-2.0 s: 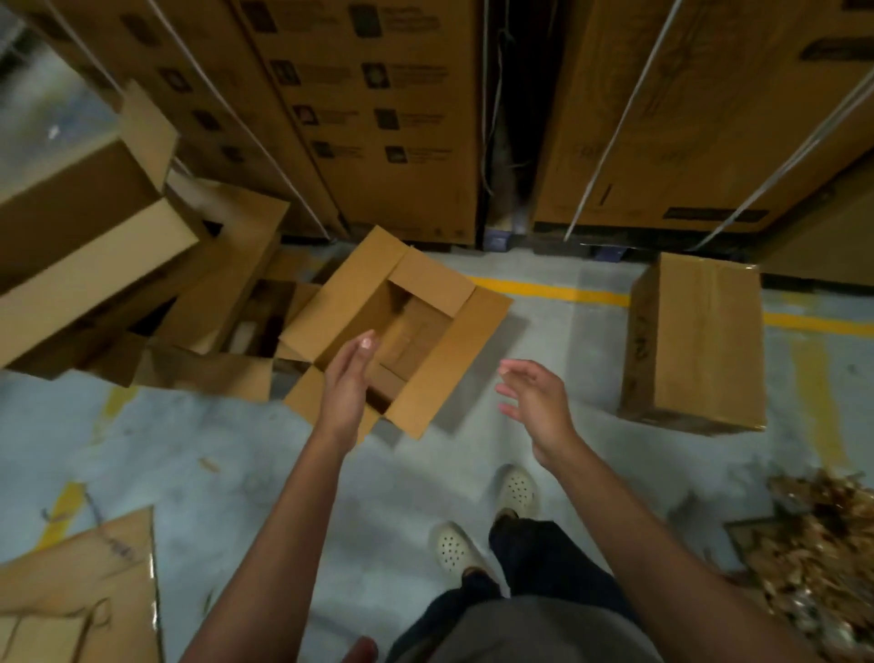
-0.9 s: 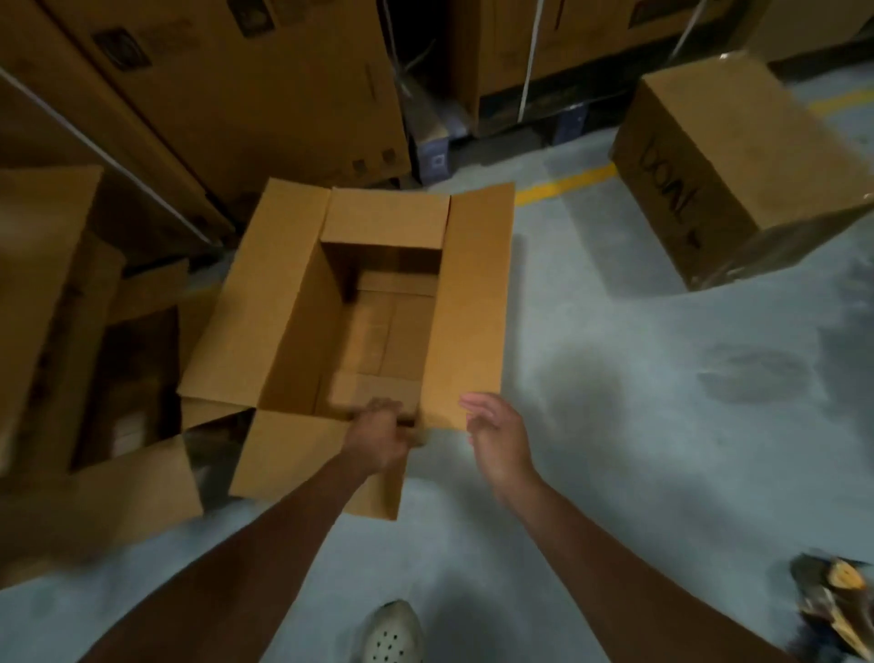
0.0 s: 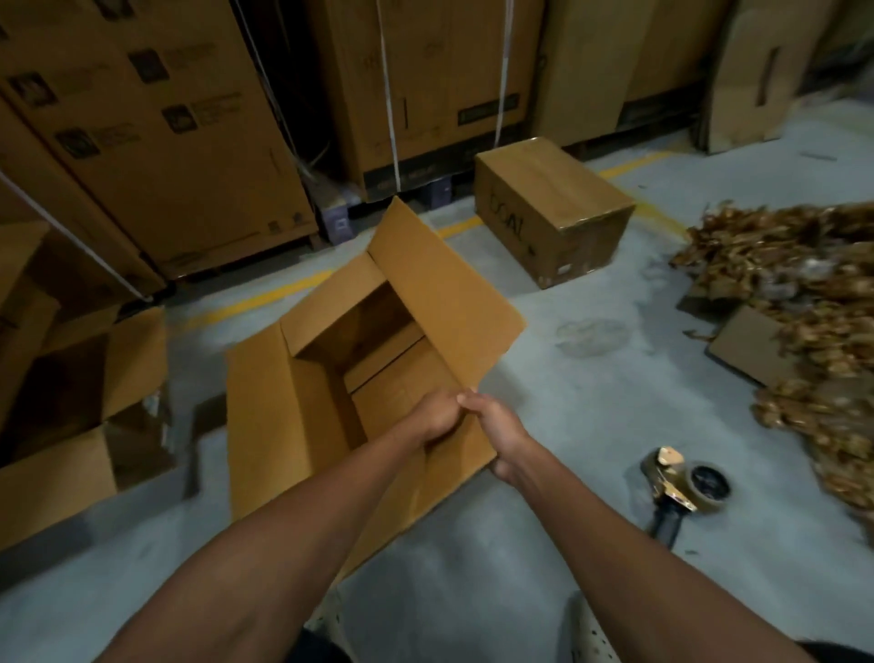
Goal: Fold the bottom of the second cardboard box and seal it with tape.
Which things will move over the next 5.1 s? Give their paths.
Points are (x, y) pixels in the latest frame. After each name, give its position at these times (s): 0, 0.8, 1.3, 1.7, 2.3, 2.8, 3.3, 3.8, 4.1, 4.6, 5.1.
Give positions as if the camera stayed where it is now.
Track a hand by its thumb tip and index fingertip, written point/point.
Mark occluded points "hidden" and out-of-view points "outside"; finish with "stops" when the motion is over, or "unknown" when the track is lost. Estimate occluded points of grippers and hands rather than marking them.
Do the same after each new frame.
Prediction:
brown cardboard box: (366, 383) (403, 390) (397, 385) (401, 391) (417, 392) (416, 402) (416, 389) (435, 384) (428, 381) (444, 375) (438, 375)
left hand: (474, 393)/(479, 413) (461, 436)/(459, 454) (430, 413)/(426, 408) (409, 457)/(407, 428) (350, 355)/(342, 332) (338, 346)/(333, 334) (283, 395)/(261, 388) (389, 385)/(376, 363) (407, 403)/(357, 384) (430, 404)/(405, 373) (445, 367)/(418, 350)
right hand: (460, 400)/(448, 401) (518, 432)/(519, 432) (469, 395)/(468, 406) (438, 452)/(443, 444) (366, 363)/(360, 337) (342, 373)/(344, 343) (351, 457)/(334, 412) (408, 444)/(414, 407) (427, 411)/(421, 415) (480, 381)/(480, 370) (531, 376)/(571, 351)

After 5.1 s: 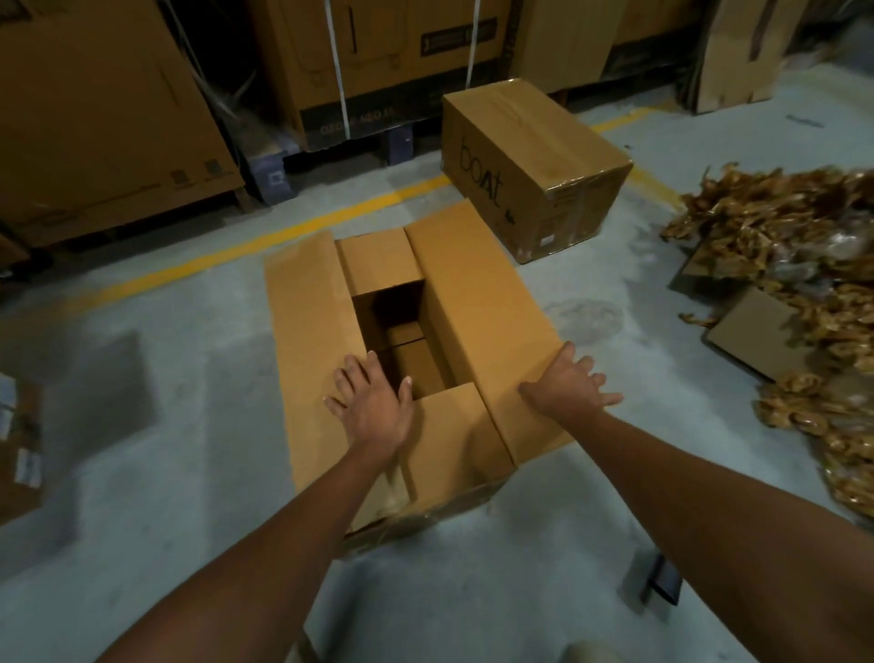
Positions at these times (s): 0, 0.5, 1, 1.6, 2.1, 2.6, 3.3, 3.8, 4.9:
brown cardboard box: (399, 376) (380, 389) (381, 379) (391, 399) (382, 408) (380, 408) (399, 416) (409, 406) (470, 526)
orange and black tape dispenser: (665, 580) (665, 580) (665, 580) (665, 580) (760, 526) (738, 508) (374, 336) (258, 285) hidden
left hand: (406, 377)/(369, 353) (395, 390)/(370, 376) (396, 452)/(341, 407) (483, 464)/(473, 431) (545, 452)/(529, 433) (547, 445)/(526, 433) (370, 378)/(374, 362) (332, 302)/(290, 276) (321, 449)/(327, 442)
right hand: (520, 387)/(570, 352) (455, 390)/(463, 373) (416, 477)/(417, 431) (482, 503)/(484, 480) (650, 541)/(660, 548) (632, 523)/(635, 518) (414, 407)/(427, 398) (393, 394)/(404, 384) (417, 490)/(425, 461)

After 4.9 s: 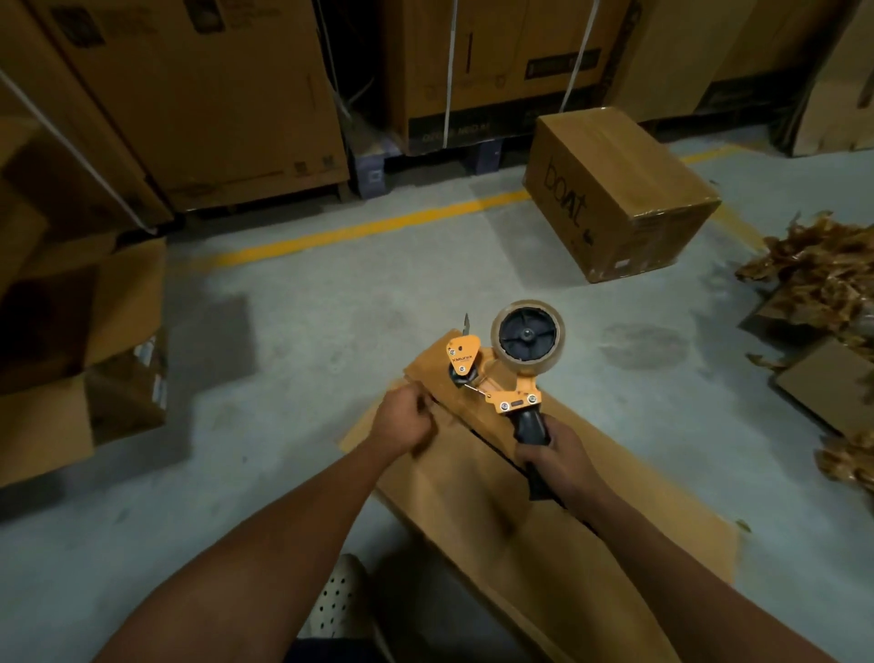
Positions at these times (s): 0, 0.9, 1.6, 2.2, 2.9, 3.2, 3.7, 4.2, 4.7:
brown cardboard box: (533, 506) (503, 471) (503, 471) (500, 475) (496, 485) (504, 486) (499, 484) (514, 490) (485, 464)
orange and black tape dispenser: (508, 383) (450, 360) (437, 371) (435, 373) (428, 373) (425, 374) (422, 366) (446, 393) (409, 364)
left hand: (421, 412)/(426, 408) (389, 369)/(397, 368) (378, 369)/(389, 374) (400, 387)/(406, 387) (391, 408)/(406, 386) (395, 403)/(403, 385) (395, 402)/(404, 393) (393, 403)/(398, 381) (376, 383)/(375, 378)
right hand: (510, 456)/(515, 436) (461, 418)/(463, 383) (454, 429)/(462, 413) (449, 429)/(458, 406) (444, 420)/(444, 425) (442, 417)/(442, 424) (440, 408)/(450, 413) (463, 434)/(475, 439) (428, 413)/(438, 421)

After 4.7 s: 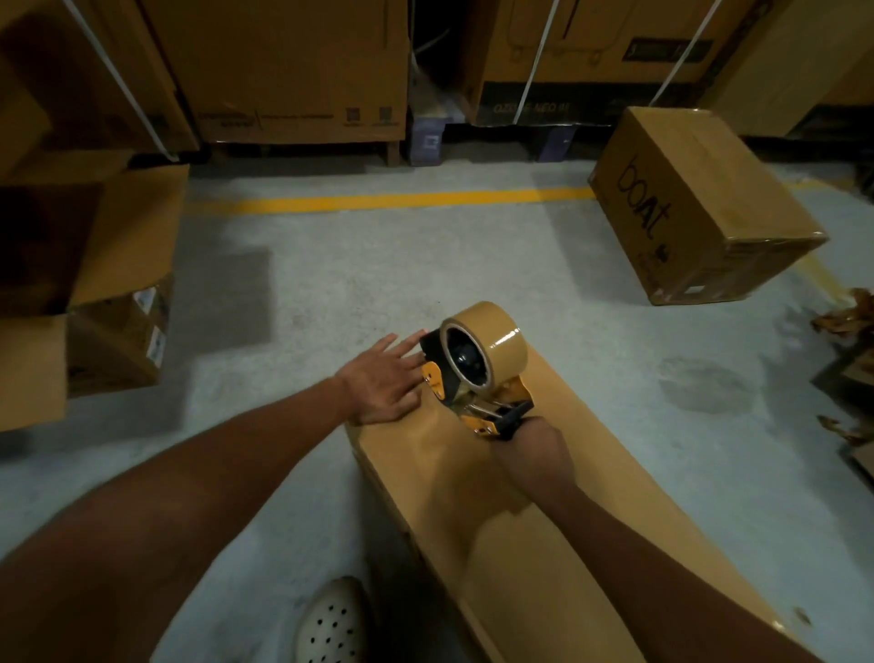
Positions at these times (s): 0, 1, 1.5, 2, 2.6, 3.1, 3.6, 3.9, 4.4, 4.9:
brown cardboard box: (546, 513) (548, 500) (531, 486) (525, 460) (527, 459) (528, 469) (531, 471) (531, 475) (523, 470) (502, 438)
orange and black tape dispenser: (475, 376) (502, 416) (476, 389) (471, 355) (517, 392) (513, 398) (549, 423) (553, 432) (573, 449) (532, 409)
left hand: (424, 389)/(420, 380) (444, 396)/(452, 352) (428, 388)/(433, 370) (420, 366)/(422, 362) (441, 390)/(450, 352) (460, 407)/(461, 372) (479, 429)/(486, 392) (488, 440)/(497, 399) (525, 477)/(524, 440) (486, 436)/(478, 412)
right hand: (486, 438)/(499, 452) (508, 479)/(524, 489) (496, 447)/(506, 460) (503, 407)/(517, 413) (544, 443)/(562, 451) (548, 450)/(565, 456) (594, 484)/(603, 483) (605, 491)/(616, 492) (622, 513)/(631, 518) (581, 462)/(583, 464)

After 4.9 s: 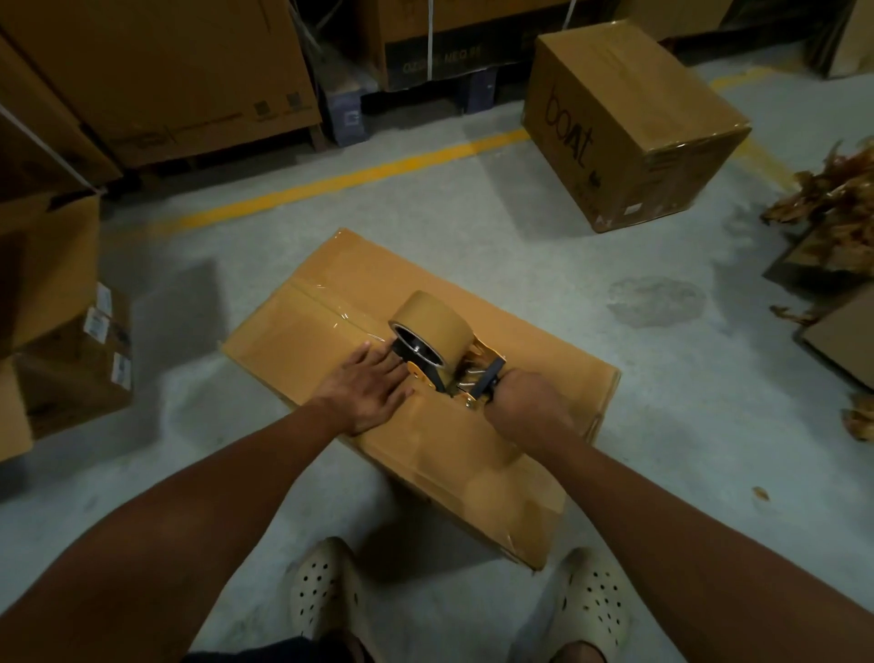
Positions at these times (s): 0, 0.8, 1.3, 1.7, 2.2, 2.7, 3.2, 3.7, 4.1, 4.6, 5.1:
brown cardboard box: (430, 385) (419, 385) (418, 389) (414, 383) (413, 381) (410, 376) (384, 340) (384, 344) (391, 339) (401, 330) (425, 323)
orange and black tape dispenser: (445, 353) (512, 391) (512, 393) (559, 424) (565, 425) (589, 441) (529, 384) (572, 419) (590, 412) (630, 428) (631, 422)
left hand: (410, 386)/(408, 367) (440, 410)/(444, 364) (453, 413)/(458, 382) (463, 418)/(461, 373) (497, 461)/(505, 413) (582, 530)/(526, 417) (516, 463)/(476, 381) (512, 465)/(505, 379) (515, 460)/(523, 393) (542, 420)/(535, 380) (563, 372)/(574, 325)
right hand: (493, 391)/(501, 392) (568, 441)/(578, 449) (565, 443)/(578, 449) (626, 478)/(635, 489) (636, 478)/(647, 487) (664, 498)/(673, 505) (594, 432)/(604, 433) (630, 478)/(641, 486) (625, 478)/(633, 490) (643, 498)/(652, 508) (605, 444)/(605, 454)

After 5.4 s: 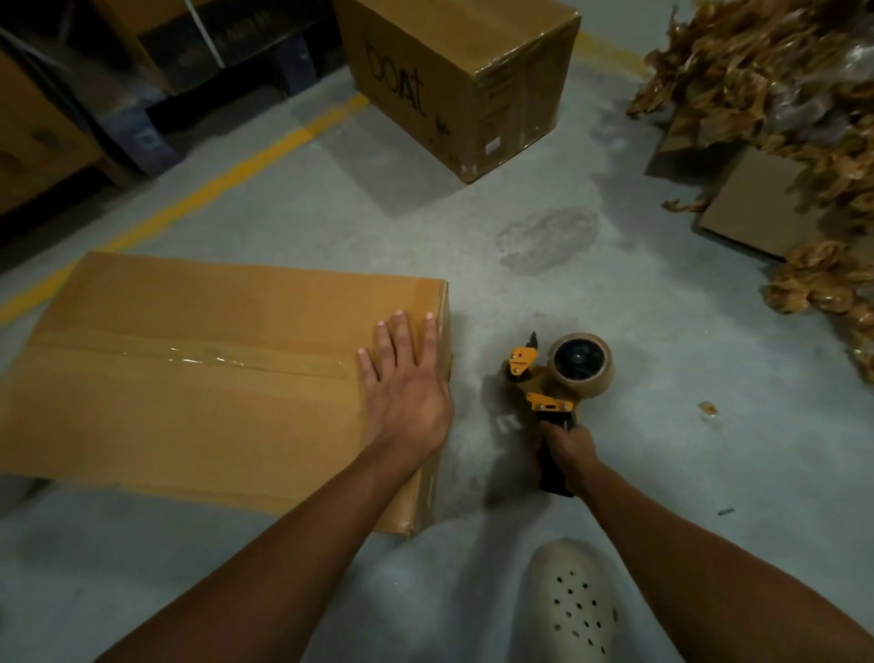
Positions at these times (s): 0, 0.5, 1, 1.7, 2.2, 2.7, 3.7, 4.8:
brown cardboard box: (239, 383) (214, 387) (209, 389) (208, 393) (244, 403) (240, 378) (270, 382) (328, 312)
orange and black tape dispenser: (557, 390) (559, 394) (559, 394) (559, 394) (559, 394) (559, 394) (559, 394) (540, 356)
left hand: (438, 371)/(422, 310) (423, 403)/(408, 341) (334, 396)/(308, 355) (300, 421)/(305, 370) (169, 386)/(165, 342) (68, 380)/(49, 352) (302, 461)/(299, 413) (357, 353)/(325, 325)
right hand: (537, 426)/(539, 434) (429, 368)/(429, 335) (353, 401)/(370, 356) (343, 421)/(345, 387) (185, 419)/(209, 365) (135, 410)/(177, 346) (312, 455)/(309, 406) (503, 389)/(504, 392)

